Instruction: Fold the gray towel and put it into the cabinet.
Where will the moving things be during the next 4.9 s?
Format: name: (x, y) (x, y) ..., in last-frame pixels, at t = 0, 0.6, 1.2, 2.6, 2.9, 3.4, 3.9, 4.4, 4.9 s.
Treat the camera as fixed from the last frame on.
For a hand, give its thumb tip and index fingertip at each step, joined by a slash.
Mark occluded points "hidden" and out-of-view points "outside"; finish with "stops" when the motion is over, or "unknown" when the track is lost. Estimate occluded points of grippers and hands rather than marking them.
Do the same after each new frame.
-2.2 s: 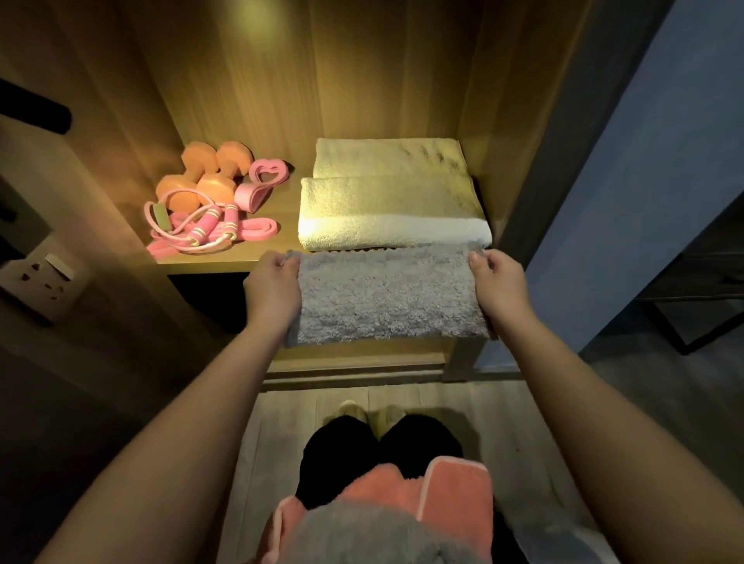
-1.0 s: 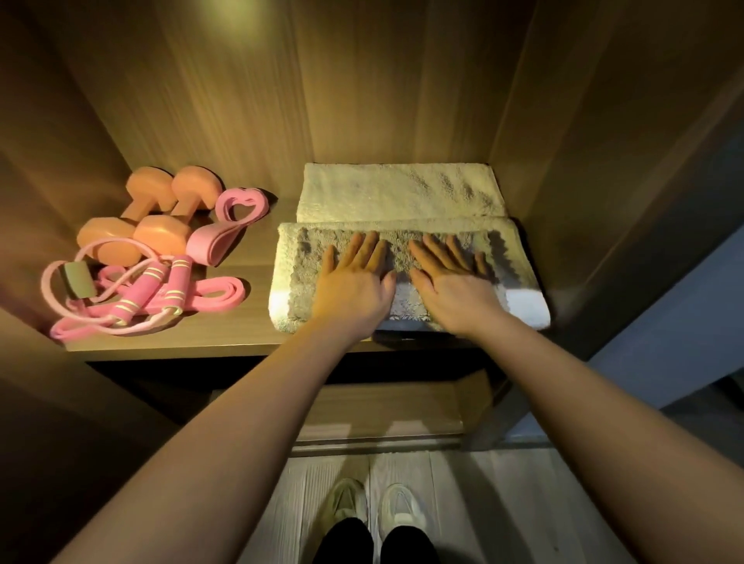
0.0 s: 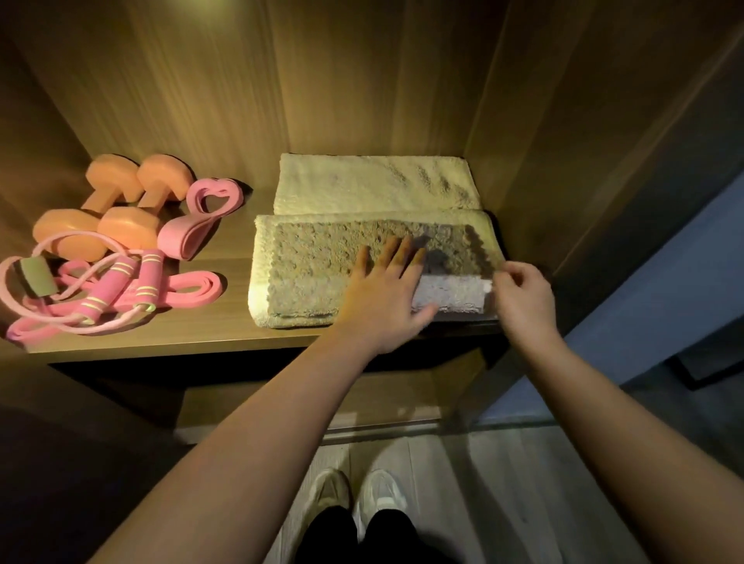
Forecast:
gray textured towel: (374, 267) (372, 265) (372, 265) (323, 256) (320, 308) outside outside outside outside
left hand: (434, 299)/(420, 244) (419, 306)/(426, 258) (373, 249)/(382, 255) (301, 247)/(294, 258) (316, 291)/(311, 276) outside/(382, 533) outside outside outside
right hand: (500, 272)/(496, 265) (467, 268)/(465, 268) (420, 242)/(394, 241) (373, 291)/(373, 249) (398, 347)/(408, 269) outside outside outside outside

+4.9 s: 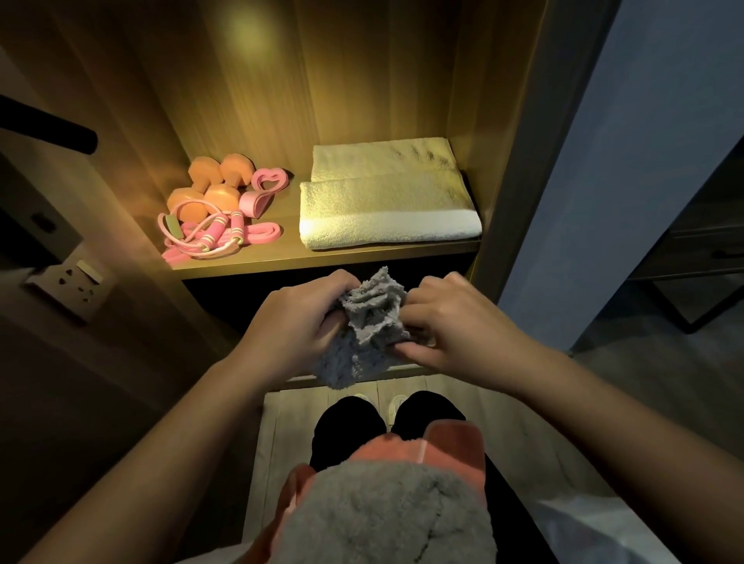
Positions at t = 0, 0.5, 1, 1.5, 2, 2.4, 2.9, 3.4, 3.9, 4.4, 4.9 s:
gray textured towel: (366, 329) (361, 330) (376, 353) (350, 298) (365, 285) (376, 291) (373, 292) (360, 302) (348, 340) (389, 326) (379, 353)
left hand: (347, 314)/(361, 292) (353, 297)/(375, 282) (367, 300)/(381, 295) (318, 263)/(324, 255) (324, 270)/(326, 259) (328, 290)/(333, 277) (328, 293)/(329, 291) (329, 283)/(339, 274) (339, 299)/(340, 310) (374, 294)/(362, 288) (367, 340)/(368, 311)
right hand: (393, 344)/(415, 338) (394, 352)/(375, 339) (422, 363)/(398, 365) (468, 282)/(445, 285) (419, 308)/(384, 311) (436, 293)/(396, 282) (435, 288)/(394, 272) (433, 312)/(419, 324) (374, 342)/(370, 326) (409, 317)/(407, 303) (405, 325)/(405, 306)

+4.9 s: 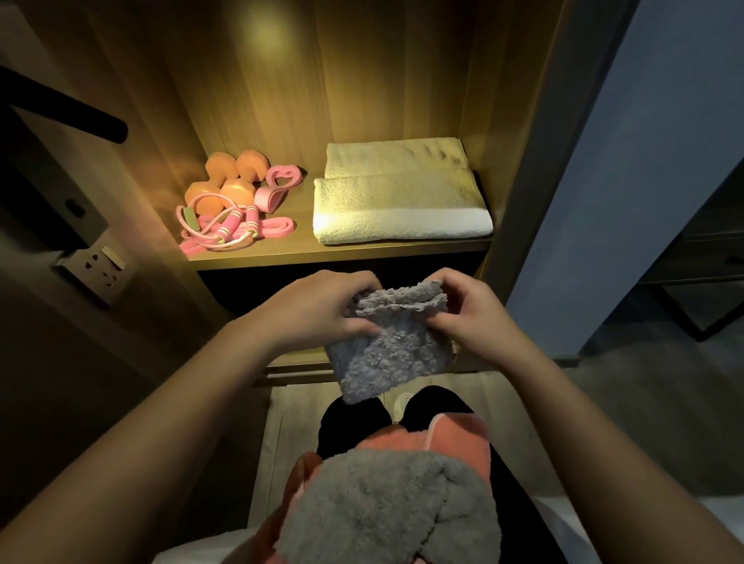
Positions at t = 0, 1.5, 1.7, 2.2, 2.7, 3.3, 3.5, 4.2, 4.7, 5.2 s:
gray textured towel: (392, 342) (404, 309) (394, 297) (397, 288) (384, 262) (384, 264) (389, 246) (378, 212) (366, 172) (357, 141)
left hand: (380, 328)/(381, 301) (369, 299)/(363, 293) (364, 267)/(367, 270) (368, 258)/(382, 278) (362, 240)/(364, 247) (364, 233)/(364, 239) (361, 238)/(367, 248) (359, 220)/(355, 211) (339, 169)/(345, 175) (339, 157)/(332, 140)
right hand: (417, 315)/(418, 297) (431, 251)/(439, 273) (427, 244)/(436, 269) (437, 248)/(442, 272) (420, 274)/(422, 256) (408, 243)/(401, 241) (409, 224)/(405, 228) (407, 209)/(408, 209) (381, 165)/(385, 174) (374, 148)/(384, 135)

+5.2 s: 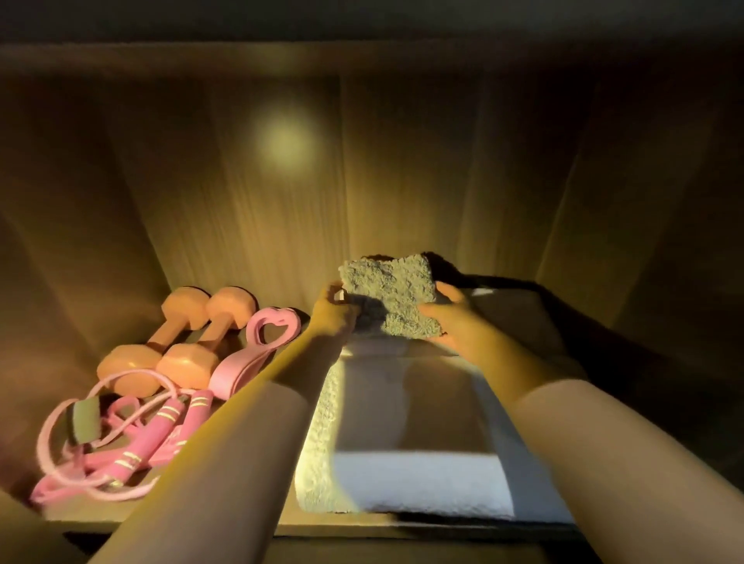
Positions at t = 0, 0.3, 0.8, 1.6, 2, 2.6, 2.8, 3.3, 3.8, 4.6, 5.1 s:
gray textured towel: (389, 297) (387, 307) stops
gray textured towel: outside outside outside outside outside outside outside outside outside outside (456, 502)
left hand: (359, 319)/(351, 291) (345, 304)/(336, 290) (379, 314)/(354, 294) outside unknown
right hand: (416, 309)/(430, 286) (423, 316)/(439, 291) (409, 323)/(415, 297) outside unknown

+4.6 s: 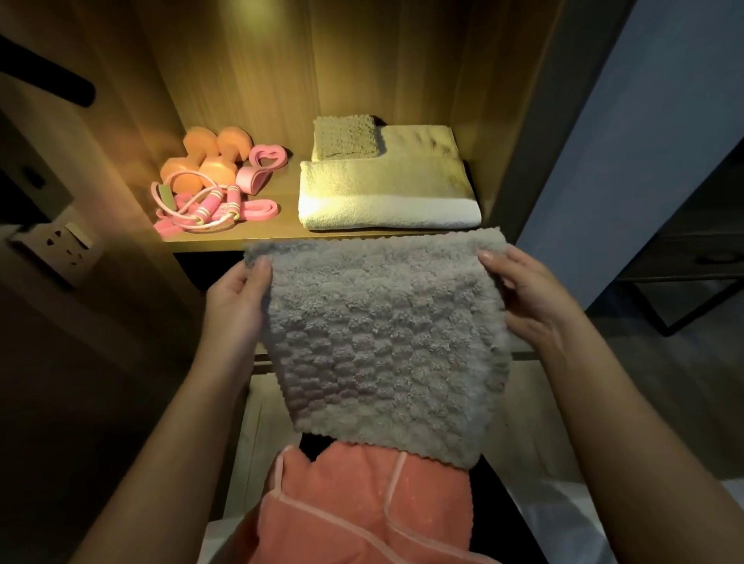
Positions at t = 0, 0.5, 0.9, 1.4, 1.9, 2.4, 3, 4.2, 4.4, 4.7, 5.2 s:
gray textured towel: (384, 337) (389, 240) (383, 216) (384, 222) (386, 223) (384, 226) (385, 238) (384, 206) (382, 210) (381, 210) (385, 205)
left hand: (264, 258)/(287, 261) (313, 188)/(316, 214) (319, 162)/(317, 175) (376, 187)/(372, 171) (332, 192)/(308, 178) (338, 250)/(325, 247) (332, 272)/(332, 278) (324, 163)/(321, 174) (320, 170)/(319, 177) (324, 175)/(320, 173) (313, 179)/(313, 166)
right hand: (473, 258)/(468, 249) (456, 187)/(455, 200) (444, 159)/(443, 166) (388, 187)/(385, 169) (446, 201)/(454, 196) (439, 244)/(450, 236) (439, 263)/(442, 256) (446, 167)/(448, 174) (440, 167)/(442, 176) (436, 176)/(442, 176) (462, 190)/(458, 165)

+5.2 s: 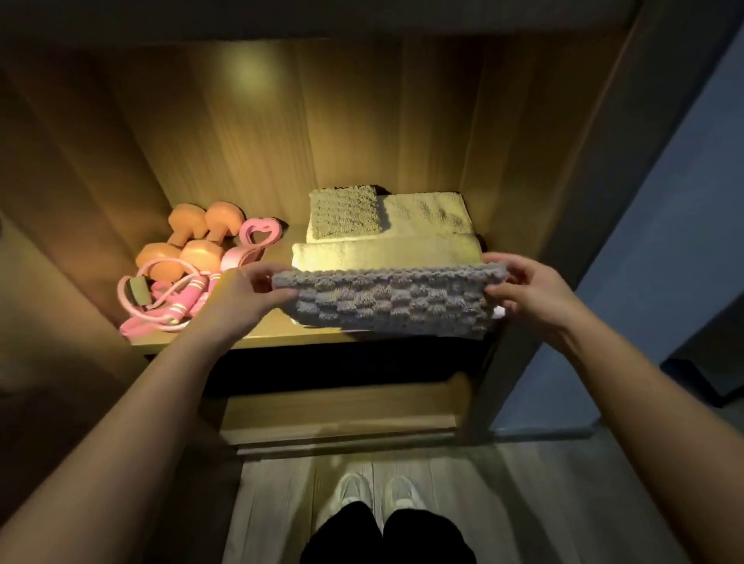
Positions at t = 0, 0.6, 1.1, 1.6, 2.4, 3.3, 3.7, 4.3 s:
gray textured towel: (389, 300) (392, 479) (383, 561) outside (393, 450) (387, 273) (382, 275) (392, 273)
left hand: (299, 291)/(299, 275) (247, 445)/(265, 445) (222, 529)/(240, 549) (213, 546)/(225, 556) (272, 397)/(279, 405) (318, 235)/(310, 223) (401, 266)/(384, 239) (354, 266)/(329, 240)
right hand: (484, 293)/(477, 262) (517, 426)/(498, 423) (513, 487)/(492, 483) (537, 496)/(524, 519) (504, 376)/(497, 408) (454, 238)/(453, 251) (453, 242)/(455, 253) (453, 249)/(460, 270)

